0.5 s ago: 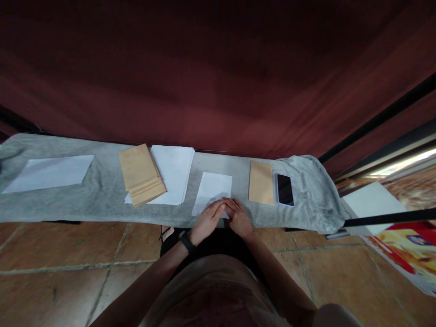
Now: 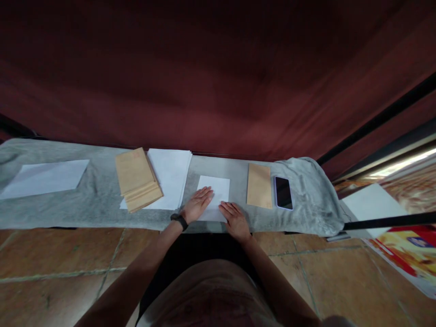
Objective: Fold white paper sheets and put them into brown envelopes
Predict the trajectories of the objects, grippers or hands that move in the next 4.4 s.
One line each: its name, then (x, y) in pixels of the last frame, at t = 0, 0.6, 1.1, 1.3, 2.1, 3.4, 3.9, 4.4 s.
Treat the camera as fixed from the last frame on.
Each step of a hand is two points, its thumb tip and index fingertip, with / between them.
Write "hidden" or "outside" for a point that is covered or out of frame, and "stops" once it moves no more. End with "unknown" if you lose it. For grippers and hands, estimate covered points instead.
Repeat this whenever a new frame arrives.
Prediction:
folded white paper sheet: (213, 198) (212, 194) (213, 192) (213, 192) (217, 192) (217, 195) (215, 194) (210, 189)
left hand: (210, 199)/(214, 194) (200, 202)/(201, 197) (199, 199)/(194, 186) (199, 200)/(196, 188) (201, 191)/(199, 191) (213, 205)/(205, 192) (203, 209)/(195, 194) (183, 199)/(183, 188)
right hand: (225, 220)/(217, 207) (226, 204)/(224, 197) (227, 201)/(229, 192) (227, 201)/(228, 194) (232, 197)/(236, 197) (229, 205)/(230, 206) (229, 204)/(232, 206) (229, 203)/(225, 199)

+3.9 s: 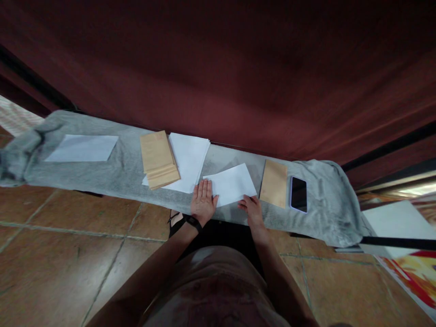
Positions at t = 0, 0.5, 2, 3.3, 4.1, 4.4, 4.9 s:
left hand: (217, 196)/(211, 181) (201, 184)/(201, 173) (217, 191)/(215, 178) (218, 194)/(216, 180) (226, 209)/(229, 194) (221, 206)/(221, 192) (248, 200)/(248, 191)
right hand: (243, 196)/(246, 198) (245, 195)/(241, 190) (245, 195)/(249, 184) (243, 201)/(247, 189) (232, 210)/(240, 197) (237, 210)/(245, 197) (242, 211)/(244, 199)

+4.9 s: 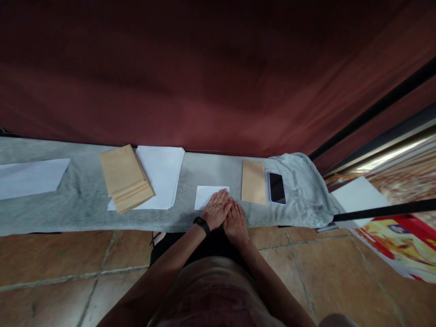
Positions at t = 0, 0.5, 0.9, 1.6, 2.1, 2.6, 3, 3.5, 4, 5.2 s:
folded white paper sheet: (212, 198) (213, 196) (214, 197) (212, 198) (213, 197) (217, 185) (209, 196) stops
left hand: (230, 205)/(230, 195) (214, 203)/(216, 190) (212, 201)/(210, 188) (204, 203)/(199, 189) (200, 201)/(196, 191) (197, 190)/(199, 186) (199, 198)/(190, 182) (204, 202)/(206, 189) (206, 209)/(204, 195) (207, 209)/(209, 195)
right hand: (226, 217)/(226, 204) (218, 205)/(218, 194) (219, 201)/(223, 189) (225, 197)/(227, 187) (206, 215)/(212, 198) (221, 192)/(214, 185) (226, 198)/(226, 190) (217, 201)/(216, 192) (211, 210)/(217, 196) (209, 202)/(209, 193)

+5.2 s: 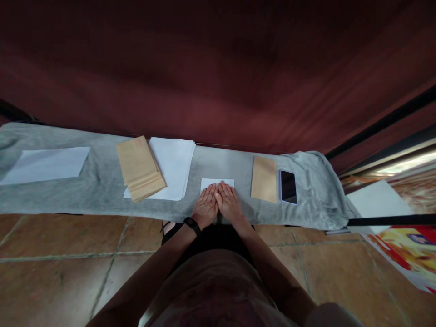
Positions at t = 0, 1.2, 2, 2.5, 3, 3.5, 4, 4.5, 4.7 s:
left hand: (216, 203)/(219, 190) (209, 194)/(210, 181) (222, 195)/(223, 182) (210, 197)/(207, 183) (215, 207)/(216, 192) (215, 213)/(219, 199) (214, 207)/(211, 193) (224, 196)/(221, 184) (218, 196)/(216, 183)
right hand: (219, 196)/(218, 187) (210, 195)/(212, 184) (227, 196)/(228, 184) (228, 196)/(231, 184) (232, 198)/(234, 186) (216, 211)/(218, 196) (227, 210)/(231, 196) (228, 209)/(230, 196) (229, 206)/(230, 194)

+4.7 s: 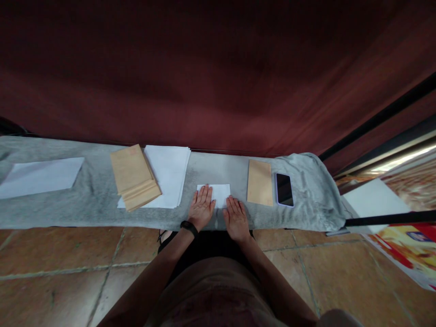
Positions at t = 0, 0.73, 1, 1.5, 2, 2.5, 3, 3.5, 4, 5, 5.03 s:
left hand: (213, 202)/(211, 188) (208, 201)/(205, 188) (206, 203)/(201, 189) (203, 206)/(199, 191) (209, 208)/(210, 192) (210, 202)/(209, 189) (203, 200)/(198, 188) (217, 199)/(215, 187) (209, 201)/(209, 188) (200, 199)/(198, 188) (201, 199)/(198, 187)
right hand: (225, 211)/(226, 199) (218, 200)/(222, 187) (222, 200)/(226, 188) (226, 201)/(229, 189) (219, 202)/(220, 190) (216, 200)/(218, 188) (224, 200)/(228, 188) (225, 200)/(228, 188) (213, 200)/(215, 189) (224, 203)/(227, 191) (224, 203)/(227, 191)

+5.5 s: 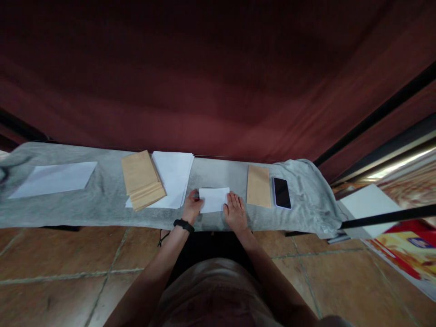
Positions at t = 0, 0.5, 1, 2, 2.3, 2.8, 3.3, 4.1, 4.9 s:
folded white paper sheet: (215, 200) (221, 188) (216, 196) stops
left hand: (205, 199)/(199, 190) (209, 193)/(204, 188) (202, 197)/(203, 182) (219, 205)/(218, 192) (213, 204)/(210, 191) (234, 205)/(233, 194) (226, 201)/(223, 188) (209, 204)/(206, 191) unknown
right hand: (225, 206)/(227, 195) (226, 192)/(220, 188) (230, 204)/(230, 195) (223, 202)/(224, 191) (226, 203)/(228, 192) (230, 215)/(227, 205) (230, 214)/(227, 205) (227, 211)/(224, 202) (224, 194)/(225, 183)

